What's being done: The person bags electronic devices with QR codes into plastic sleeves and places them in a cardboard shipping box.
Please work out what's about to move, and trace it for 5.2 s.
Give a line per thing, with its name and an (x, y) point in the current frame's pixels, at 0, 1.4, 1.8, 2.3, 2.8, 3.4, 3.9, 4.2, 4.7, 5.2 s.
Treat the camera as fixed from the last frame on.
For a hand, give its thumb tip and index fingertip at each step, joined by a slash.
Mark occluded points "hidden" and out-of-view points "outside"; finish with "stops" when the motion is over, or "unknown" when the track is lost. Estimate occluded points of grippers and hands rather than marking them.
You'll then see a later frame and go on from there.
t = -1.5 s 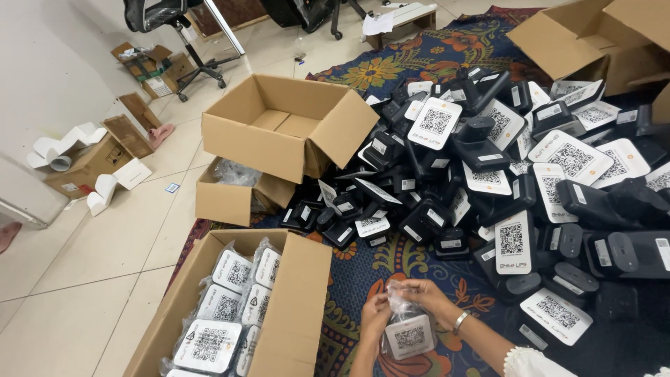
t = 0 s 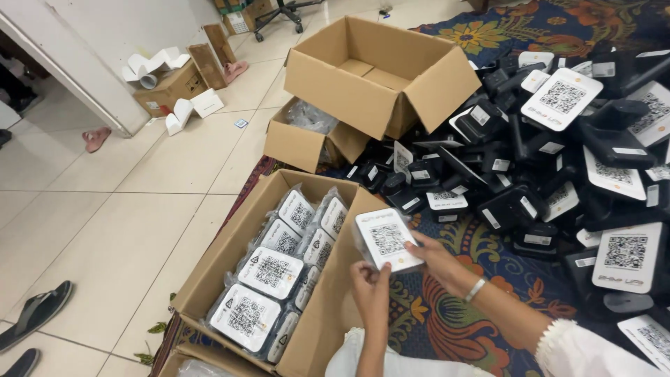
bagged QR code device: (387, 240) (282, 231) stops
clear plastic sleeve: hidden hidden hidden hidden hidden hidden hidden (195, 374) (207, 296) (417, 263)
left hand: (386, 266)/(372, 265) (297, 252)/(281, 239) (297, 253)/(279, 244) (297, 251)/(278, 241) (299, 254)/(285, 245) (302, 254)/(284, 246) (272, 335)/(268, 325) outside (242, 312)/(234, 301) (399, 251)/(404, 250)
right hand: (406, 245)/(402, 234) (294, 225)/(301, 211) (297, 228)/(302, 222) (299, 226)/(302, 220) (297, 231)/(306, 211) (303, 245)/(309, 218) (292, 300)/(286, 292) outside (265, 344)/(247, 318) (430, 295)/(427, 276)

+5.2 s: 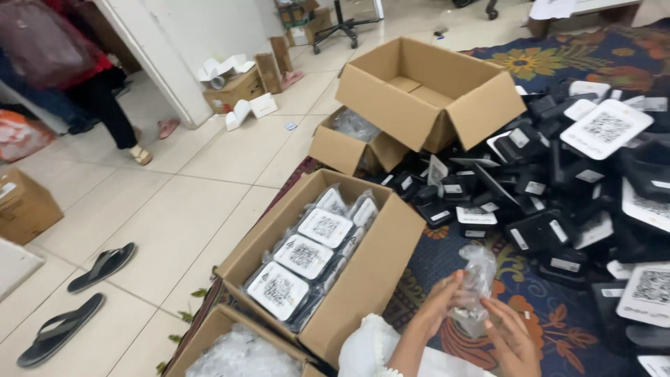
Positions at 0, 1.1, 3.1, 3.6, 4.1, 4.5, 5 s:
clear plastic sleeve: (473, 285) (464, 295) (473, 309) (478, 318) (478, 316) (472, 302) (481, 305)
left hand: (454, 269)/(456, 269) (431, 277)/(429, 278) (413, 275)/(413, 274) (432, 279)/(431, 282) (453, 297)/(451, 295) (420, 275)/(422, 274) (428, 275)/(424, 272)
right hand: (486, 322)/(483, 300) (490, 328)/(490, 319) unknown

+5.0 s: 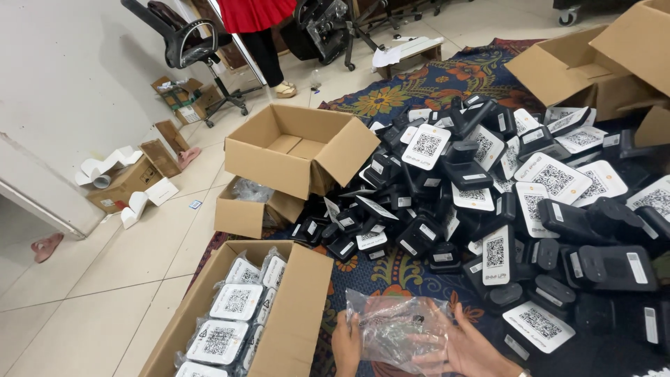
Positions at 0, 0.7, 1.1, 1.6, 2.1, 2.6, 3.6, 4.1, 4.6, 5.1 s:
QR code payment device: (538, 326) (538, 326) (530, 327) (430, 341) (436, 348) (441, 292) (427, 298) (426, 294) (390, 294) (417, 354)
clear plastic sleeve: (400, 329) (408, 301) (441, 308) (392, 313) (368, 315) (372, 313) (382, 283) (394, 276) (388, 292) (417, 343)
left hand: (353, 316)/(351, 313) (433, 311)/(429, 294) (431, 307)/(438, 301) (378, 309)/(375, 292) (352, 310)/(350, 289) (352, 298)/(361, 283) (399, 308)/(415, 277) (406, 319)/(418, 278) (434, 337)/(438, 281) (409, 300)/(406, 287)
right hand: (461, 305)/(423, 304) (472, 293)/(441, 284) (560, 364)/(499, 304) (435, 370)/(423, 312) (454, 368)/(444, 334) (466, 298)/(457, 300) (447, 292)/(437, 298) (450, 286)/(444, 291) (417, 297)/(411, 297) (408, 311)/(405, 300)

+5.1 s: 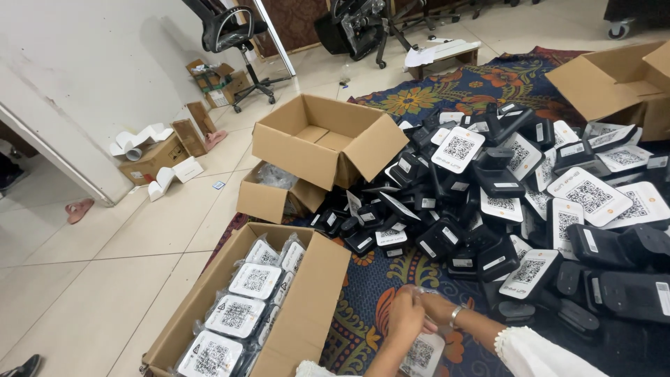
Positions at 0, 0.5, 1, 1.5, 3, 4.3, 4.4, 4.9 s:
QR code payment device: (421, 354) (413, 362) (408, 344) (412, 343) (422, 348) (288, 244) (274, 237) (280, 241)
clear plastic sleeve: (421, 343) (412, 345) (405, 325) (409, 321) (421, 346) (288, 244) (274, 237) (280, 241)
left hand: (418, 300)/(416, 287) (387, 311)/(391, 301) (348, 286)/(352, 272) (388, 306)/(392, 303) (419, 331)/(404, 319) (284, 261)/(285, 259) (270, 252)/(272, 251) (276, 250)/(278, 252)
right hand: (414, 311)/(412, 300) (440, 318)/(423, 323) (437, 274)/(435, 268) (423, 311)/(421, 300) (434, 318)/(431, 324) (323, 246)/(320, 240) (312, 262)/(307, 254) (294, 264)/(292, 251)

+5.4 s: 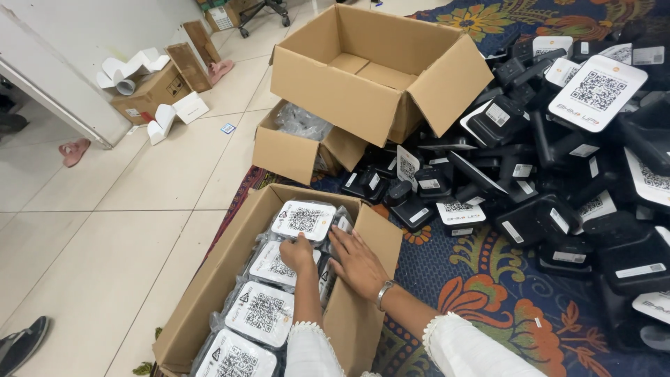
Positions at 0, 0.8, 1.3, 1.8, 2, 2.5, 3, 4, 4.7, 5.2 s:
QR code payment device: (304, 220) (297, 234) stops
clear plastic sleeve: (304, 220) (297, 234) stops
clear plastic sleeve: hidden hidden hidden hidden outside outside (523, 363) outside outside (539, 371)
left hand: (301, 232)/(302, 240) (338, 245)/(330, 233) (296, 367)/(281, 345) outside outside outside (479, 342)/(477, 340) (458, 320)/(460, 315) (493, 345)/(491, 336) (446, 327)/(445, 311)
right hand: (331, 262)/(332, 232) (345, 276)/(340, 243) (374, 345)/(364, 305) outside outside outside outside/(546, 364) outside/(544, 369) (604, 374)/(535, 353) (630, 372)/(560, 343)

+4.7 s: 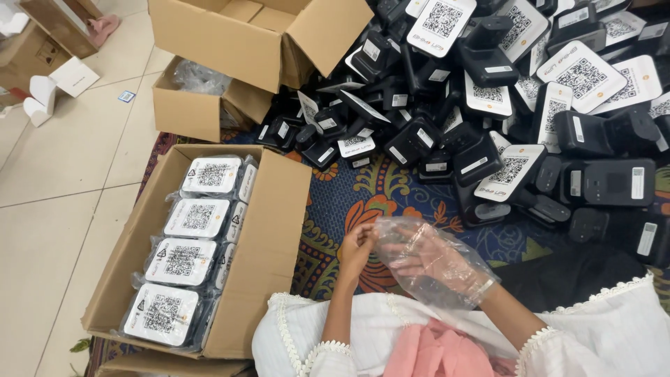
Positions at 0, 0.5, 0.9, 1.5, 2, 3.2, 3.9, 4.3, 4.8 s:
clear plastic sleeve: (431, 260) (402, 238) (399, 204) (416, 198) (391, 202) (366, 173) (363, 175) (380, 197) (382, 213)
QR code payment device: (476, 160) (476, 160) (476, 160) (476, 160) (449, 163) (421, 202) (404, 194) (386, 203) (384, 215)
left hand: (377, 232)/(377, 227) (343, 228)/(342, 217) (395, 205)/(363, 182) (397, 210)/(405, 191) (366, 207)/(371, 185) (371, 197)/(388, 165) (388, 222)/(411, 183) (425, 229)/(444, 195) (437, 237)/(455, 214)
right hand: (430, 222)/(396, 224) (441, 214)/(410, 212) (454, 193)/(420, 190) (460, 192)/(456, 206) (449, 163)/(426, 167) (451, 201)/(438, 193) (425, 199)/(422, 203) (414, 214)/(410, 209) (407, 227)/(405, 214)

